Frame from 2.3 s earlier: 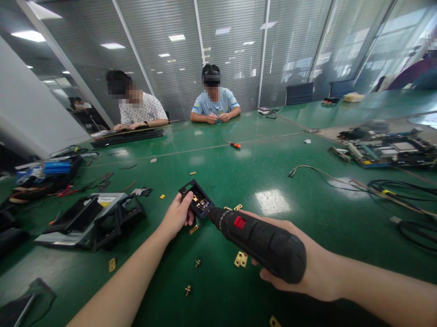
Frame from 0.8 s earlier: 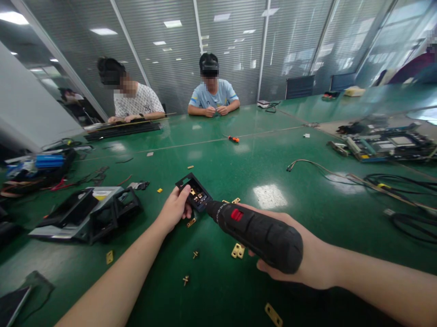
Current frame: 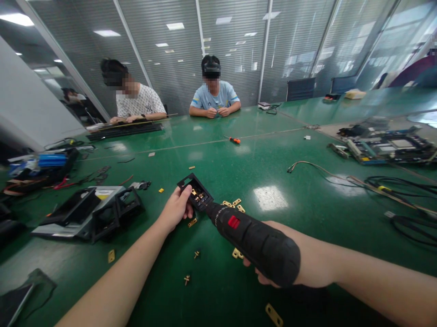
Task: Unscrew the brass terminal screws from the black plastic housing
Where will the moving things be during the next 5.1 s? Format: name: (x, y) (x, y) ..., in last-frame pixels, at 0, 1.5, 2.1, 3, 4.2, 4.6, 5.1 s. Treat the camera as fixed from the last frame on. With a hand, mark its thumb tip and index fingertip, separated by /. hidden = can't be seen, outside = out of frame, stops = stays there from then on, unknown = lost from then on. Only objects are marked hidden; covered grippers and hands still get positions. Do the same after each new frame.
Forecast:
right hand: (256, 297)/(233, 247) (256, 284)/(255, 262) (259, 285)/(264, 268) (258, 283)/(263, 266) (260, 284)/(260, 265) (258, 284)/(258, 262) (258, 287)/(261, 264)

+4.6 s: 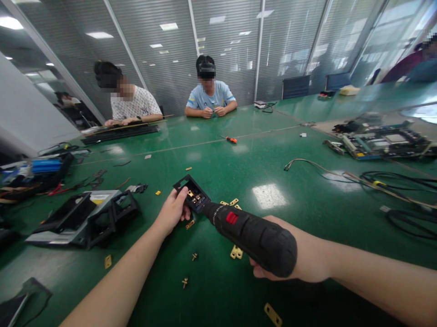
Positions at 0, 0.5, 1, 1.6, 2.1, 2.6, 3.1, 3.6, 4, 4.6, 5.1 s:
right hand: (256, 284)/(256, 262) (256, 287)/(258, 264) (255, 286)/(256, 263) (256, 282)/(257, 266) (258, 282)/(260, 265) (255, 280)/(259, 264) (257, 282)/(260, 262) (257, 281)/(264, 260) (257, 281)/(260, 262) (257, 283)/(266, 265) (257, 282)/(262, 263)

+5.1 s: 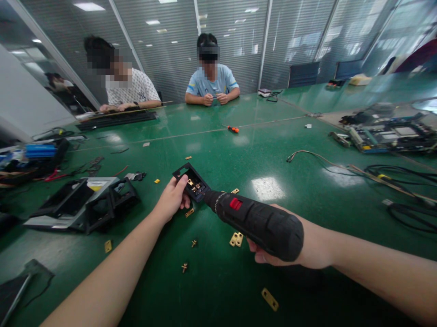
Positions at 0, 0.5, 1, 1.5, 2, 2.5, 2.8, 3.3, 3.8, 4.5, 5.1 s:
right hand: (256, 269)/(262, 252) (256, 269)/(262, 254) (254, 266)/(244, 246) (253, 265)/(234, 237) (253, 263)/(234, 235) (253, 264)/(232, 233) (254, 264)/(233, 235) (254, 265)/(233, 234) (254, 264)/(234, 235) (253, 266)/(241, 241) (254, 266)/(244, 244)

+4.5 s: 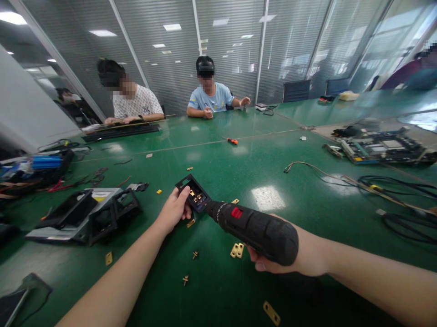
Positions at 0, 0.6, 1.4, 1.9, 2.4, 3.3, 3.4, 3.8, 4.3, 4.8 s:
right hand: (255, 276)/(242, 251) (256, 277)/(246, 254) (256, 276)/(255, 260) (258, 277)/(256, 261) (257, 278)/(259, 263) (256, 277)/(252, 259) (256, 277)/(254, 259) (255, 277)/(262, 257) (255, 276)/(260, 257) (256, 277)/(255, 259)

